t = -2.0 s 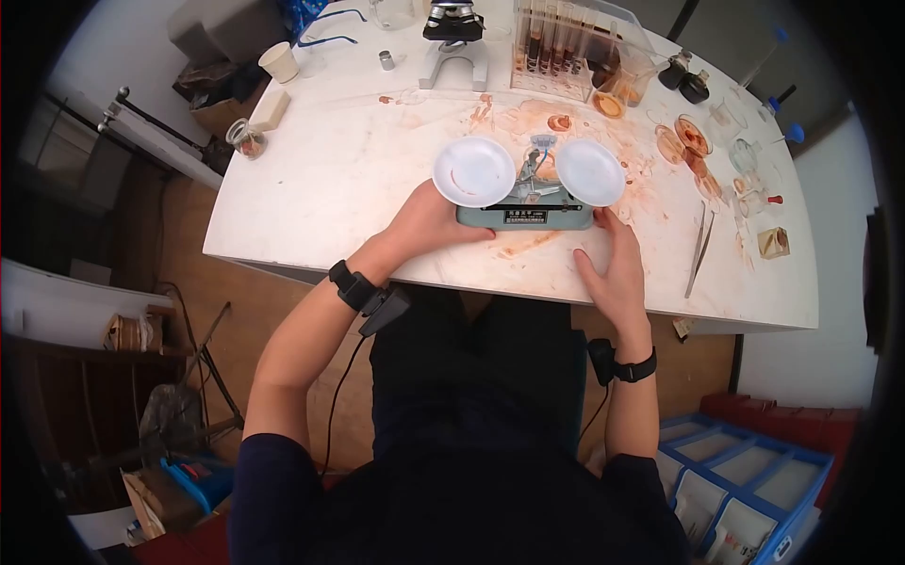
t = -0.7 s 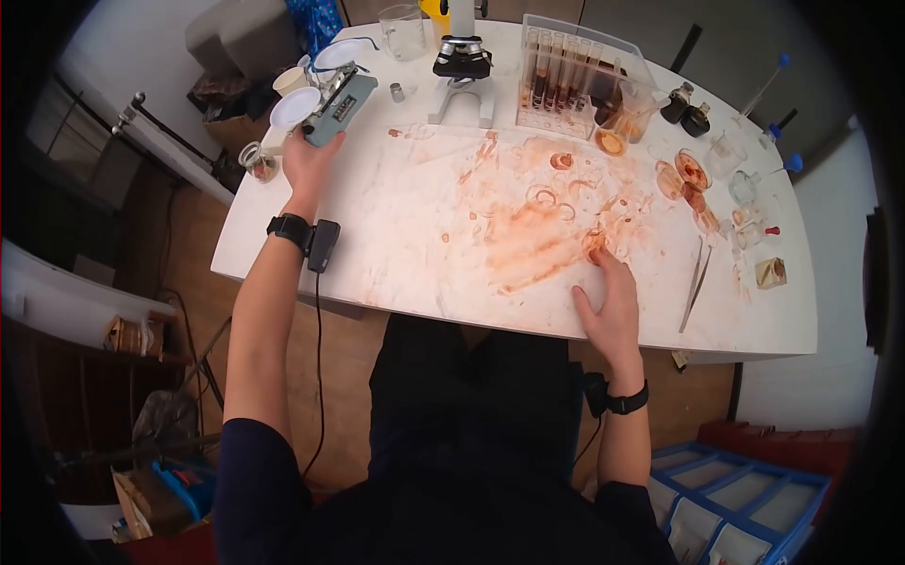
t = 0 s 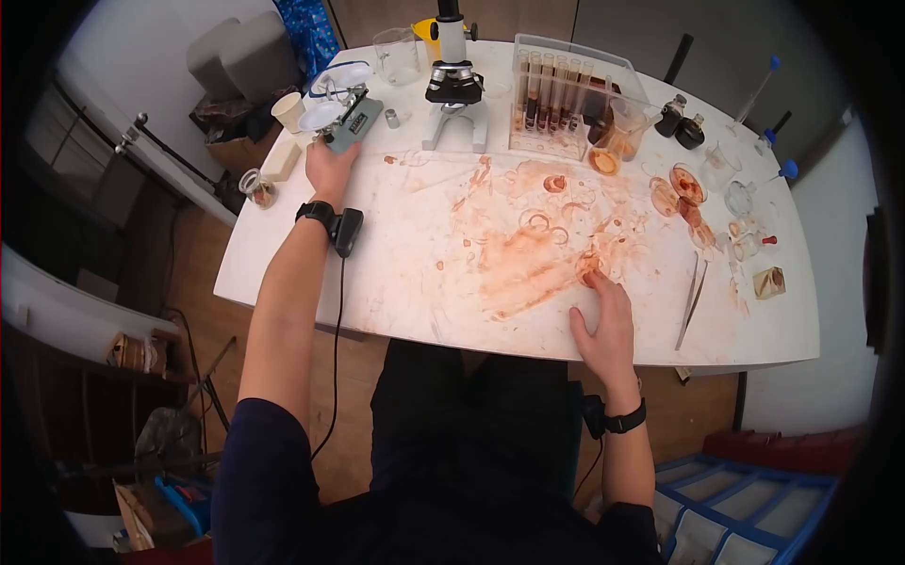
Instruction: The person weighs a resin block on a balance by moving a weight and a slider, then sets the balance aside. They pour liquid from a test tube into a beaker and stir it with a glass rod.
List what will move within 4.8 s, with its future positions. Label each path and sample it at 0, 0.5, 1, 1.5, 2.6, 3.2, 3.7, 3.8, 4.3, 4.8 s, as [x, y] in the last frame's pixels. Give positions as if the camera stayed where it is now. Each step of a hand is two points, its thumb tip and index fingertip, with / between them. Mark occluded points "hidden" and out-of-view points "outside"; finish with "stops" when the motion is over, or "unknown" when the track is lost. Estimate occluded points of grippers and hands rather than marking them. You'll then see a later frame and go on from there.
curved metal tweezers: [693, 301] [693, 301] [693, 301] [693, 301] [486, 313] [411, 315] [365, 143] [369, 140] [363, 128] [362, 121]
left hand: [359, 144]/[328, 140] [362, 146]/[329, 142] [364, 151]/[316, 143] [344, 286]/[332, 256] [464, 349]/[478, 321] [437, 305]/[430, 295] [381, 134]/[373, 132] [382, 129]/[373, 129] [382, 118]/[377, 119] [381, 111]/[380, 113]
right hand: [576, 311]/[593, 277] [577, 312]/[594, 278] [581, 311]/[594, 280] [676, 320]/[667, 295] [524, 359]/[521, 349] [536, 356]/[533, 342] [601, 324]/[599, 318] stops

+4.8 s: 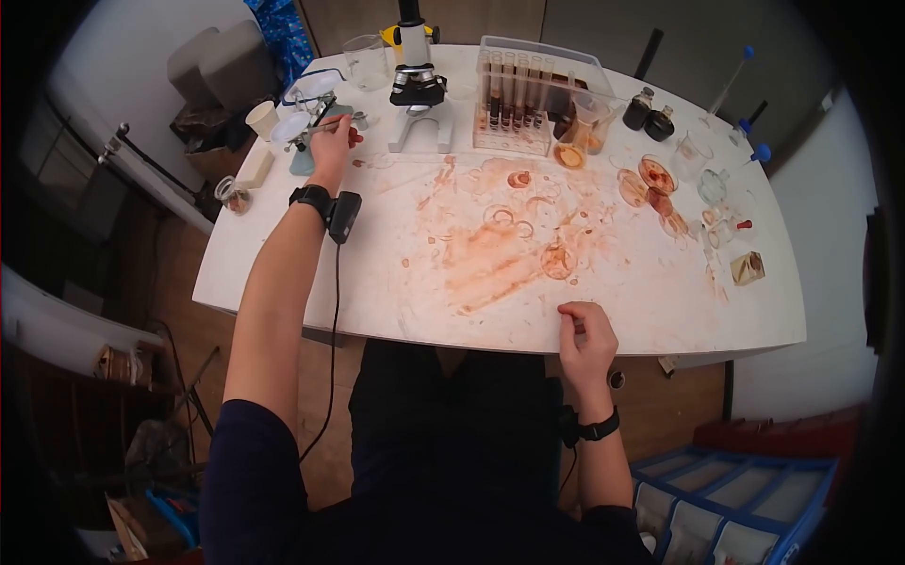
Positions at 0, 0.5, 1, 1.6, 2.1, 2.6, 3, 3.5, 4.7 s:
curved metal tweezers: [331, 126] [330, 126] [236, 122] [238, 131] [237, 134] [233, 136] [237, 166] [401, 328] [676, 279]
small metal weight: [361, 120] [369, 125] [291, 109] [289, 121] stops
left hand: [349, 115]/[349, 118] [348, 116]/[351, 120] [257, 105]/[266, 108] [254, 116]/[262, 119] [255, 119]/[262, 122] [249, 120]/[258, 123] [253, 147]/[268, 144] [432, 317]/[457, 314] [357, 267]/[364, 256]

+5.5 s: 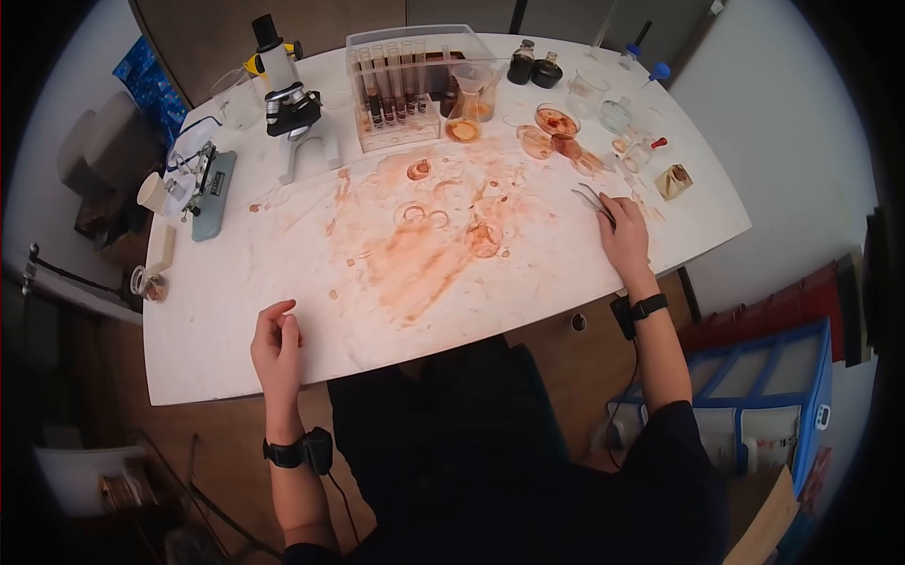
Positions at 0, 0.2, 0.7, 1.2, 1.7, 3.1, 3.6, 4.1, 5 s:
glass conical flask: [464, 120] [464, 120] [464, 120] [464, 120] [464, 120] [387, 234] [368, 225] [343, 217] [336, 213]
clear plastic funnel: [471, 79] [471, 79] [471, 79] [471, 79] [471, 79] [379, 188] [346, 182] [339, 177] [346, 171]
left hand: [290, 318]/[292, 304] [290, 318]/[293, 305] [299, 318]/[298, 306] [300, 318]/[300, 306] [304, 317]/[303, 307] [365, 251]/[353, 216] [368, 234]/[362, 196] [365, 223]/[353, 187] [349, 213]/[345, 176]
right hand: [604, 215]/[602, 196] [607, 216]/[604, 197] [535, 227]/[532, 203] [445, 144]/[444, 139] [473, 110]/[493, 102] [383, 228]/[380, 203] [366, 216]/[344, 156] [355, 211]/[316, 123] [364, 209]/[321, 123]

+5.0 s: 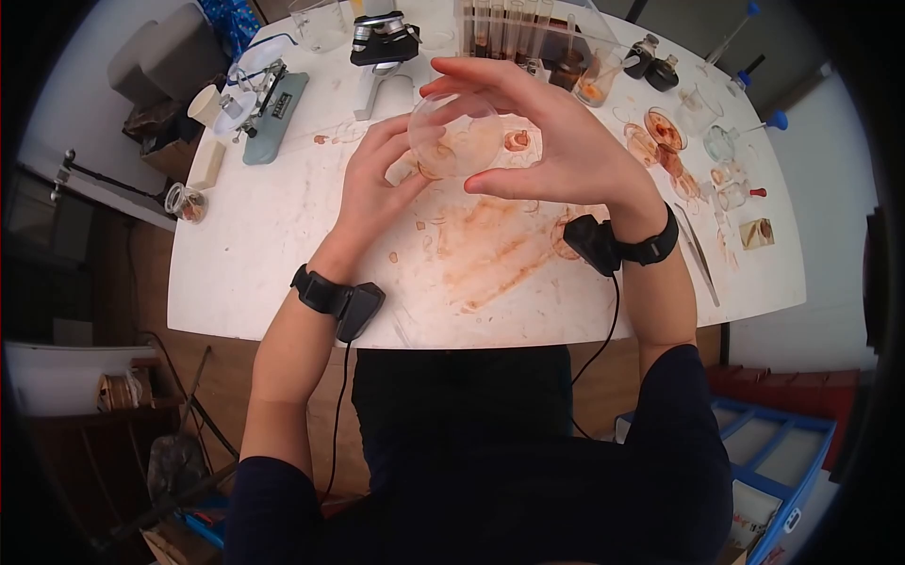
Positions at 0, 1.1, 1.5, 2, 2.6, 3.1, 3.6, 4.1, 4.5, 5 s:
glass conical flask: [414, 165] [431, 158] [435, 160] [437, 163] [430, 152] [426, 133] outside [602, 9] [594, 5] [593, 13]
clear plastic funnel: [455, 133] [477, 76] [649, 26] [625, 45] [610, 55] stops
left hand: [434, 174]/[441, 131] [440, 179]/[430, 133] [433, 178]/[425, 135] [430, 177]/[427, 129] [413, 141]/[416, 115] [397, 132]/[406, 107] [427, 153]/[426, 113] stops
right hand: [468, 186]/[436, 65] [482, 123]/[498, 2] [630, 13]/[679, 9] [612, 42]/[657, 28] [484, 105]/[480, 62] [433, 179]/[425, 95] outside outside outside outside

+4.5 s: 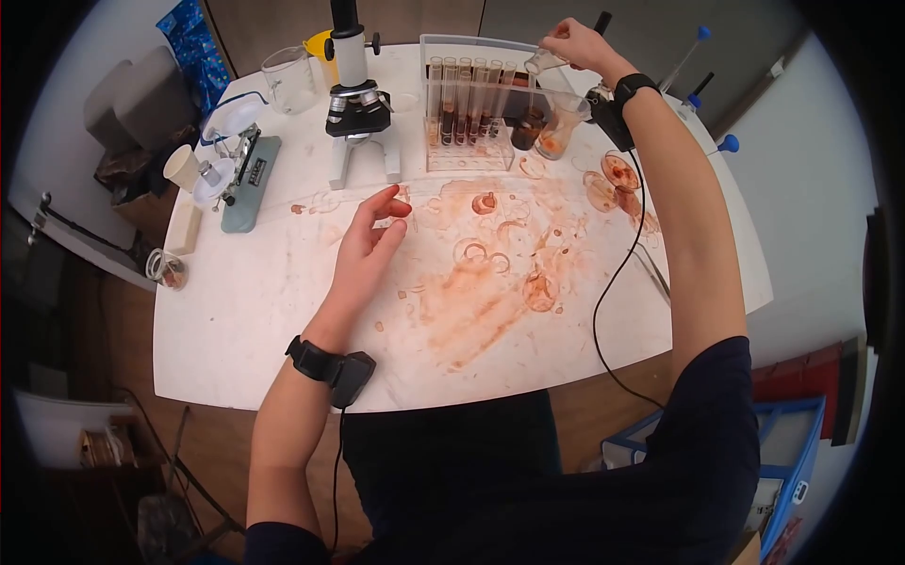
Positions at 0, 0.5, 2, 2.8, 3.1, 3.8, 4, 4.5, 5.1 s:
glass conical flask: [552, 56] [550, 65] [553, 65] [560, 51] [549, 66] [563, 49] [555, 57] [563, 44] [571, 41]
right hand: [542, 34]/[560, 21] [539, 49]/[556, 33] [553, 80]/[545, 48] [552, 55]/[566, 37] [553, 82]/[546, 50] [557, 59]/[565, 29] [553, 52]/[570, 25] [549, 55]/[566, 28] [567, 35]/[595, 31]

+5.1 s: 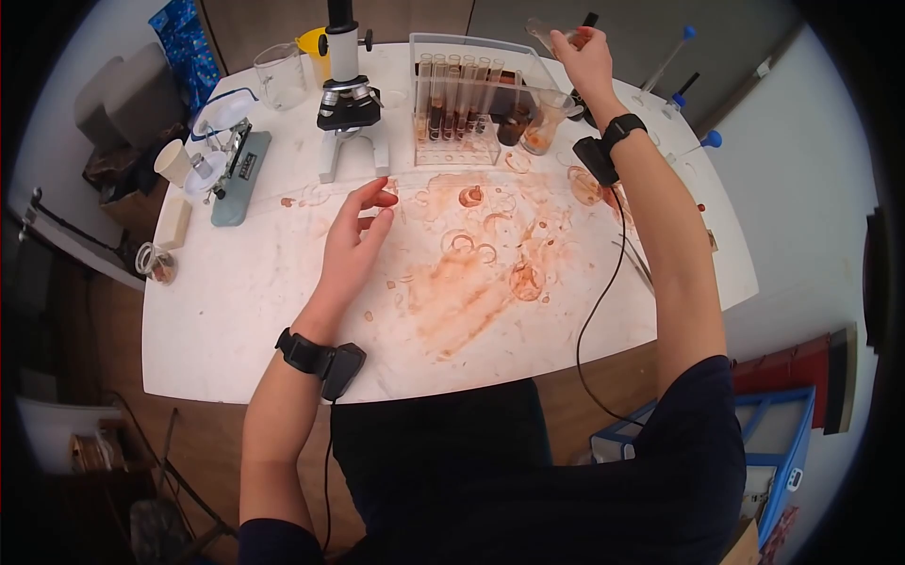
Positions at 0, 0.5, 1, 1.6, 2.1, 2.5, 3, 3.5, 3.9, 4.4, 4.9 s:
glass conical flask: [557, 40] [471, 155] [399, 220] [411, 231] [406, 228] [403, 225] [400, 221] [394, 211] [390, 205] [380, 209] [364, 204]
clear plastic funnel: [553, 105] [553, 105] [553, 105] [553, 105] [553, 105] [553, 105] [553, 105] [553, 105] [553, 108] [509, 162] [441, 236]
small glass beaker with orange residue: [539, 136] [539, 136] [539, 136] [539, 136] [539, 136] [539, 136] [539, 136] [539, 136] [542, 139] [492, 205] [437, 275]
clear stirring rod: hidden [572, 115] [572, 115] [572, 115] [572, 115] [572, 115] [572, 115] [562, 117] [565, 122] [524, 192] [454, 280]
right hand: [553, 34]/[580, 31] [510, 139]/[476, 148] [439, 199]/[423, 203] [547, 95]/[571, 80] [542, 105]/[567, 86] [572, 87]/[583, 82] [557, 115]/[574, 106] [539, 115]/[571, 102] [543, 122]/[569, 114] [512, 175]/[517, 150] [447, 260]/[452, 204]

